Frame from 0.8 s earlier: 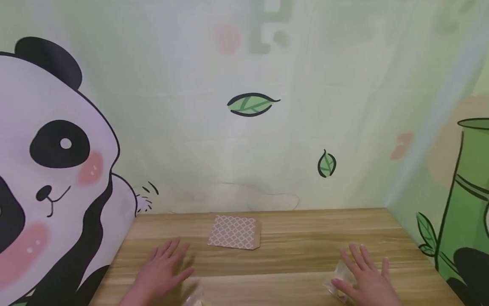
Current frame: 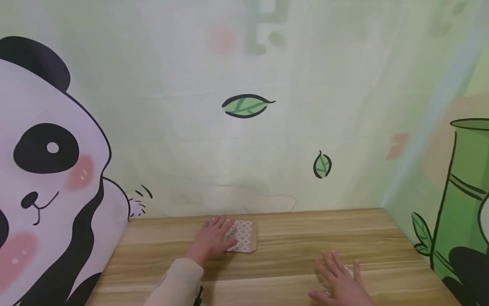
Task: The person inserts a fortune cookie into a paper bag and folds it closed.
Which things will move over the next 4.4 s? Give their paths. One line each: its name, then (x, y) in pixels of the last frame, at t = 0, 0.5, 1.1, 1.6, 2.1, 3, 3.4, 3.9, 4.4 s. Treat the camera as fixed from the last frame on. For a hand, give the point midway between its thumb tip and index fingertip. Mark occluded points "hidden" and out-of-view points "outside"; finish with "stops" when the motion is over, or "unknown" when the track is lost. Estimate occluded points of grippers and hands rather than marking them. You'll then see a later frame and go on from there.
patterned paper bag: (235, 235) (236, 235) (238, 256) (250, 280) stops
left hand: (233, 224) (237, 229) (242, 251) (255, 273) (256, 274) (260, 273) stops
right hand: (304, 266) (298, 264) (294, 261) (283, 263) (271, 267) (271, 272) unknown

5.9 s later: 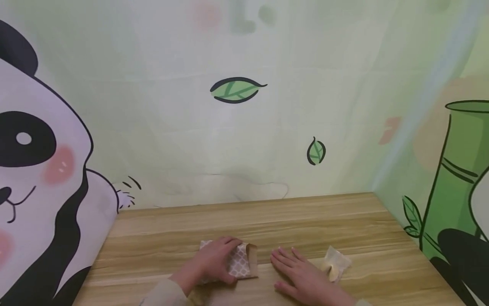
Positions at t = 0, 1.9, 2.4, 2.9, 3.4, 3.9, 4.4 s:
patterned paper bag: (229, 260) (205, 257) (207, 258) (210, 260) stops
fortune cookie in clear wrapper: (196, 297) hidden (251, 279) (258, 278) stops
left hand: (236, 251) (212, 247) (214, 248) (217, 251) stops

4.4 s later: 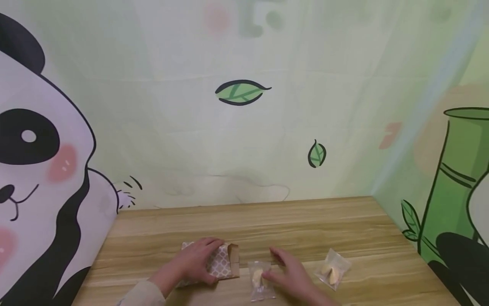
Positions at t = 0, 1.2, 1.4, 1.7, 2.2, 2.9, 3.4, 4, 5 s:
patterned paper bag: (212, 262) (211, 262) (211, 262) (211, 262) (215, 264) (222, 264) (225, 266) stops
fortune cookie in clear wrapper: (260, 280) (259, 279) (259, 279) (258, 276) (252, 250) (243, 255) (243, 258) hidden hidden
left hand: (220, 252) (219, 252) (219, 252) (220, 252) (222, 253) (225, 254) (229, 255) stops
right hand: (261, 253) (251, 262) (252, 263) (251, 258) (249, 237) (241, 246) stops

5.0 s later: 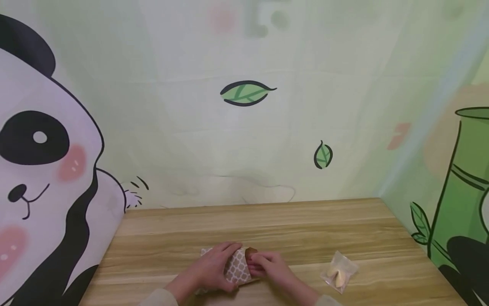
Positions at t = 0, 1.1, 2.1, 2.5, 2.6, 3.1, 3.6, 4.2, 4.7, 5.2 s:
fortune cookie in clear wrapper: (339, 272) (336, 274) (289, 276) (292, 278) (292, 277) (291, 276) (289, 275) (285, 274) (270, 257) (259, 265)
right hand: (247, 249) (321, 256) (277, 264) (287, 246) (289, 245) (286, 249) (284, 254) (280, 254) (269, 240) (258, 249)

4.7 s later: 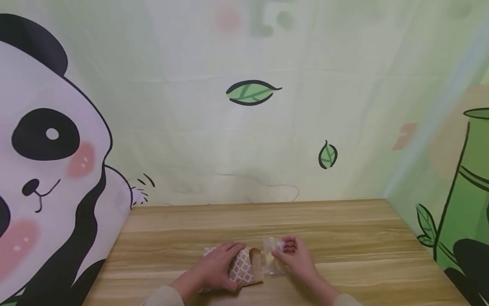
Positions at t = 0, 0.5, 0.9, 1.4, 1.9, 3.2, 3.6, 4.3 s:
fortune cookie in clear wrapper: (274, 256) (262, 263) (263, 268) (263, 269) (261, 267) (259, 262) hidden hidden
right hand: (272, 239) (261, 247) (264, 249) (263, 251) (258, 246) stops

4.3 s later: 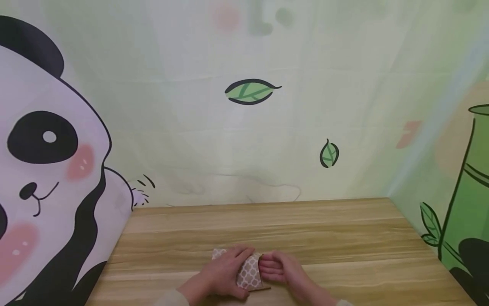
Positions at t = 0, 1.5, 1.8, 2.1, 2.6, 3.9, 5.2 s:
patterned paper bag: (243, 270) (271, 260) (273, 259) (271, 260) (265, 257) (270, 263) (272, 267)
left hand: (248, 261) (259, 238) (256, 235) (258, 233) (253, 227) (250, 230) (250, 234)
right hand: (262, 247) (274, 224) (270, 224) (269, 225) (282, 228) (280, 231) (283, 233)

